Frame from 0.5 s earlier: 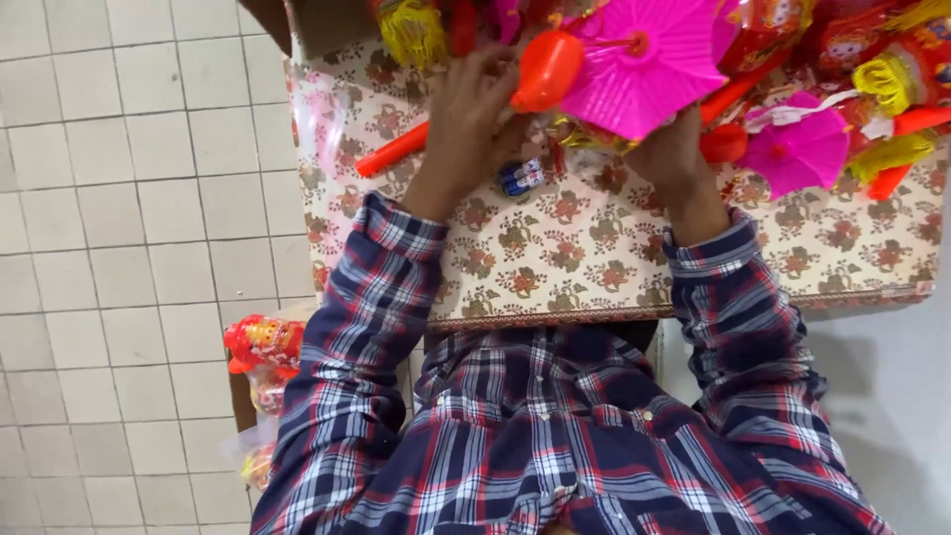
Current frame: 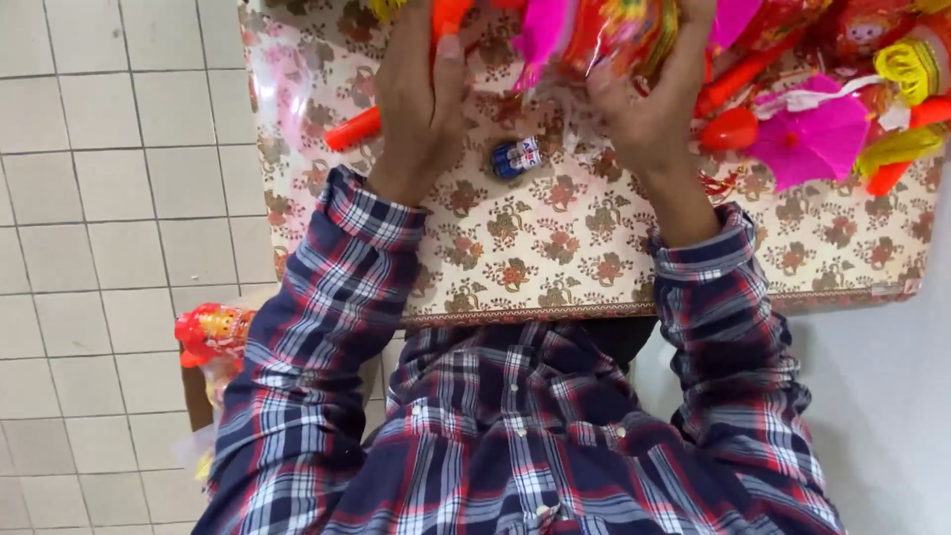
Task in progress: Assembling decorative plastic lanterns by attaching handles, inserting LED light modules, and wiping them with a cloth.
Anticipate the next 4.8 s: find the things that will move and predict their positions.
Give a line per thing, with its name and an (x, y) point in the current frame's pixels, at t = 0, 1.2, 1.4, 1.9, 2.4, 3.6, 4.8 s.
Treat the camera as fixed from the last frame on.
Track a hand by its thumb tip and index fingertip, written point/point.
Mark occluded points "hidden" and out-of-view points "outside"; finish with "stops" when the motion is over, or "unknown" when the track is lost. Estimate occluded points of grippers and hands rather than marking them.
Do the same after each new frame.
red lantern with pink umbrella top: (606, 36) (625, 47) stops
orange handle tube: (449, 21) (482, 92) (487, 98) (491, 107) (493, 92) (506, 113) (479, 106)
left hand: (449, 43)/outside (527, 86)/(537, 62) (546, 113)/(531, 80) (539, 143)/(521, 85) (529, 117)/(520, 55) (539, 129)/(521, 86) (502, 126)/(495, 91)
right hand: (606, 61)/outside (560, 117)/(569, 76) (567, 126)/(576, 91) (559, 117)/(561, 89) (567, 110)/(570, 75) (557, 92)/(557, 83) (564, 85)/(576, 67)

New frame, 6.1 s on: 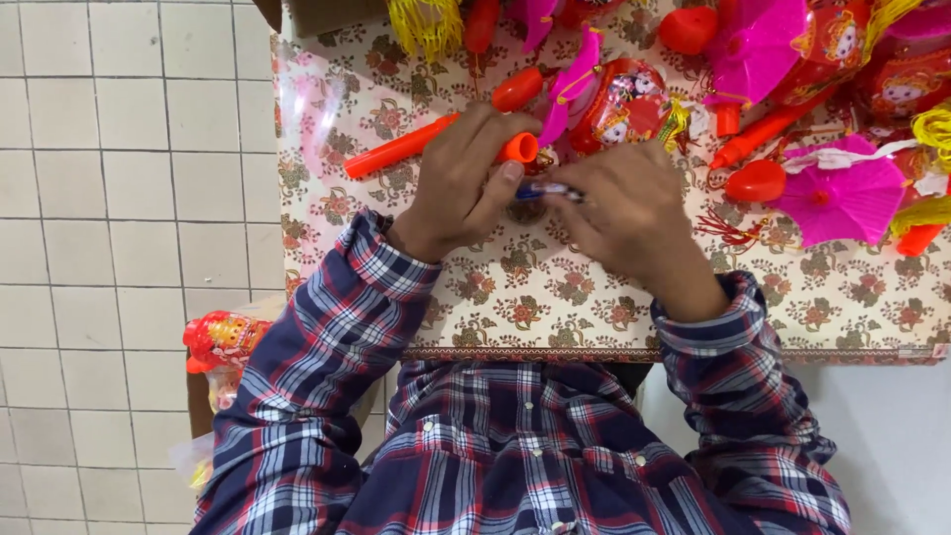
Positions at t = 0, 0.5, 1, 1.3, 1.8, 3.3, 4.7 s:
orange handle tube: (508, 152) (531, 166) (532, 170) (537, 185) (473, 150) (538, 150) (558, 166)
orange handle cap: hidden hidden hidden hidden (524, 154) (588, 141) (612, 129)
blue and white battery: (547, 192) (569, 167) hidden hidden hidden hidden hidden
blue and white battery: hidden hidden (601, 185) (584, 187) hidden (562, 135) hidden
left hand: (514, 160)/(542, 126) (543, 177)/(557, 143) (539, 182)/(552, 162) (550, 203)/(560, 174) (504, 145)/(490, 151) (549, 164)/(557, 136) (551, 168)/(572, 160)
right hand: (548, 194)/(556, 178) (574, 176)/(583, 158) (590, 196)/(619, 193) (578, 196)/(591, 191) (556, 177)/(535, 161) (608, 138)/(587, 114) (615, 140)/(606, 117)

